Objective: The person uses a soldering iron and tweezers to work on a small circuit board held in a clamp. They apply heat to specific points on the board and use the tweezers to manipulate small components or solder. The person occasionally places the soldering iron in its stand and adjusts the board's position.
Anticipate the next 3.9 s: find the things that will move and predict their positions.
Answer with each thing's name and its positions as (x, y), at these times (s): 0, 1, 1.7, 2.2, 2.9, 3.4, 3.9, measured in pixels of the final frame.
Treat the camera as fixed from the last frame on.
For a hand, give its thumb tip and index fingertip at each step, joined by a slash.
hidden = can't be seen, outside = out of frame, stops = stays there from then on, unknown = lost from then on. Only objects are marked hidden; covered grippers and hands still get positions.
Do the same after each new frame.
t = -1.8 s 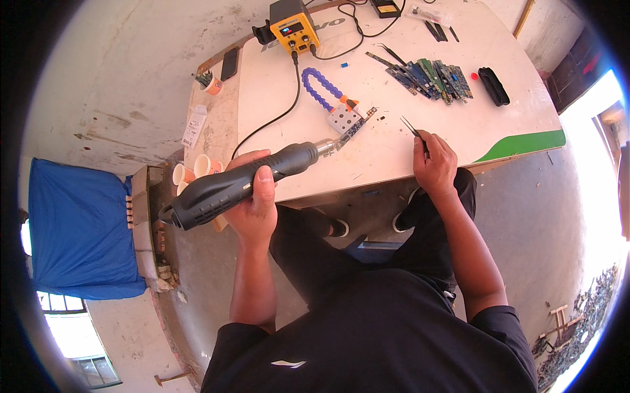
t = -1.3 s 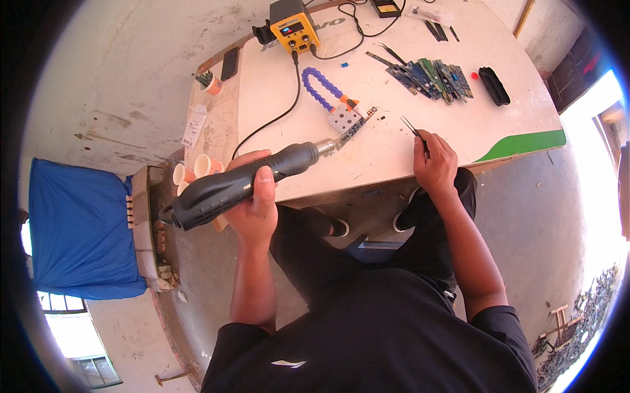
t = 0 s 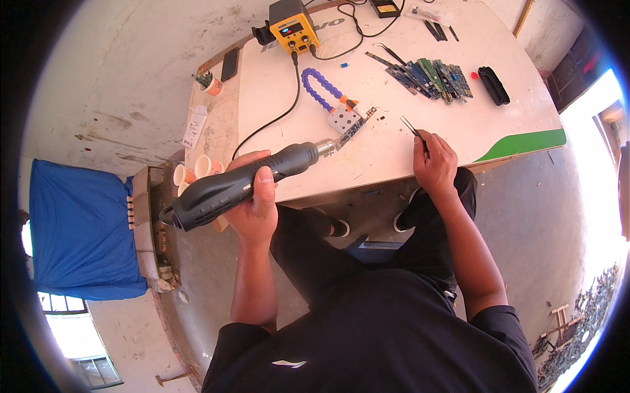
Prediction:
black straight tweezers: (416, 135) (392, 157) (363, 162) (363, 161) (367, 160) (396, 142) (383, 151)
right hand: (418, 140)/(419, 134) (395, 163)/(396, 156) (367, 171)/(367, 162) (366, 170)/(367, 163) (371, 168)/(370, 163) (397, 146)/(400, 145) (387, 159)/(387, 153)

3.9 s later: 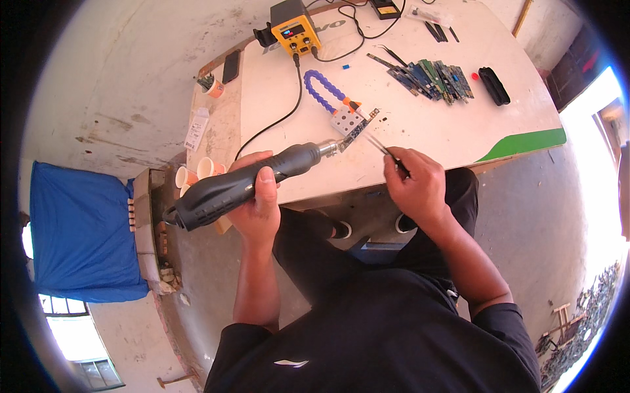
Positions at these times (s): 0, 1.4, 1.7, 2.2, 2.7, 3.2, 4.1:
black straight tweezers: (386, 152) (363, 158) (364, 161) (362, 161) (403, 148) (373, 157) (375, 153)
left hand: (261, 169)/(259, 155) (257, 170)/(256, 156) (259, 169)/(258, 157) (257, 168)/(256, 156) (272, 163)/(268, 152) (267, 164)/(270, 151) (276, 166)/(269, 153)
right hand: (390, 160)/(390, 155) (369, 166)/(371, 168) (365, 166)/(369, 165) (364, 166)/(369, 169) (406, 155)/(407, 156) (377, 164)/(377, 157) (380, 161)/(379, 158)

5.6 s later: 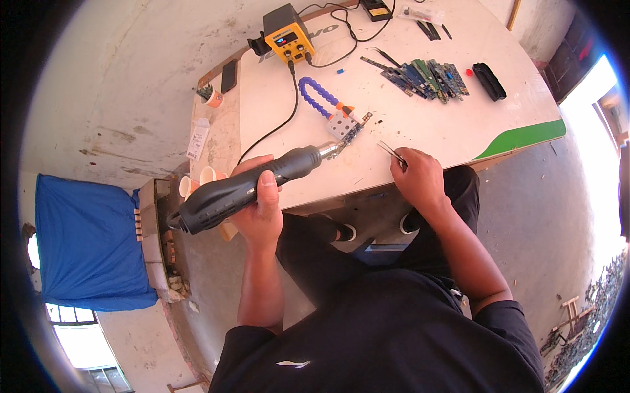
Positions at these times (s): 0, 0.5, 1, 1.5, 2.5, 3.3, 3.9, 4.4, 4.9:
black hot air gun: (247, 189) (248, 189) (247, 190) (244, 190) (251, 180) (249, 181) (251, 180) (250, 180) (257, 170)
black straight tweezers: (394, 153) (367, 159) (365, 159) (363, 160) (392, 145) (368, 154) (369, 154) (390, 144) (391, 156)
left hand: (263, 171)/(263, 158) (262, 171)/(265, 159) (261, 172)/(263, 161) (258, 172)/(261, 160) (270, 163)/(268, 153) (269, 165)/(267, 154) (271, 164)/(268, 153) (272, 162)/(269, 152) (280, 152)/(277, 142)
right hand: (395, 158)/(398, 154) (371, 167)/(371, 159) (370, 167)/(370, 156) (365, 166)/(365, 156) (395, 153)/(396, 144) (372, 160)/(371, 154) (373, 161)/(372, 159) (390, 151)/(391, 146) (393, 161)/(394, 155)

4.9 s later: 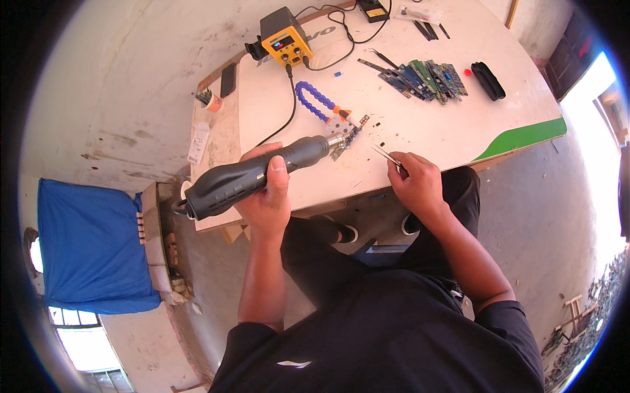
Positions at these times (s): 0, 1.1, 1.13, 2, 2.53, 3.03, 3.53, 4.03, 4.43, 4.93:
black straight tweezers: (390, 158) (378, 146) (378, 146) (379, 145) (384, 144) (394, 215) (390, 199) (379, 150) (377, 147) (377, 145)
right hand: (392, 164)/(393, 157) (380, 152)/(378, 147) (380, 153)/(378, 147) (380, 148)/(380, 144) (386, 152)/(387, 144) (394, 219)/(396, 213) (390, 204)/(393, 198) (378, 155)/(381, 149) stops

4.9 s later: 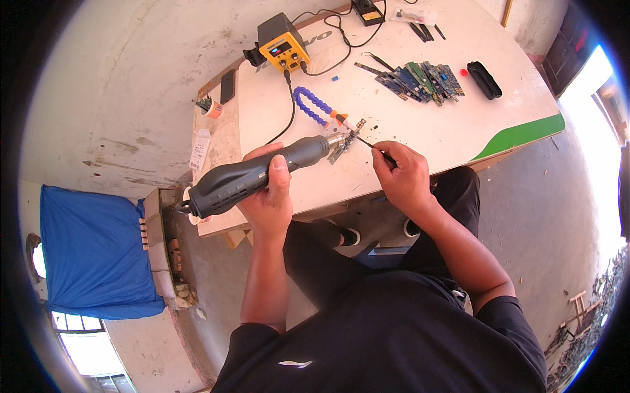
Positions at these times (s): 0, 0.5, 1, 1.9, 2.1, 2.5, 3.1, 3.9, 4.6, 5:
black hot air gun: (257, 176) (259, 175) (260, 174) (257, 171) (259, 173) (257, 175) (258, 173) (271, 157) stops
black straight tweezers: (374, 148) (388, 152) (400, 161) (400, 162) (397, 162) (374, 151) (382, 144) (399, 161) stops
left hand: (279, 156)/(276, 147) (280, 154)/(277, 145) (281, 154)/(278, 145) (282, 155)/(277, 146) (282, 155)/(278, 146) (277, 156)/(274, 147) (280, 155)/(277, 145) (296, 138)/(291, 132) stops
right hand: (377, 154)/(378, 152) (389, 158)/(393, 153) (402, 167)/(407, 162) (400, 168)/(404, 161) (395, 166)/(400, 158) (375, 156)/(377, 151) (382, 149)/(385, 146) (400, 166)/(403, 161) stops

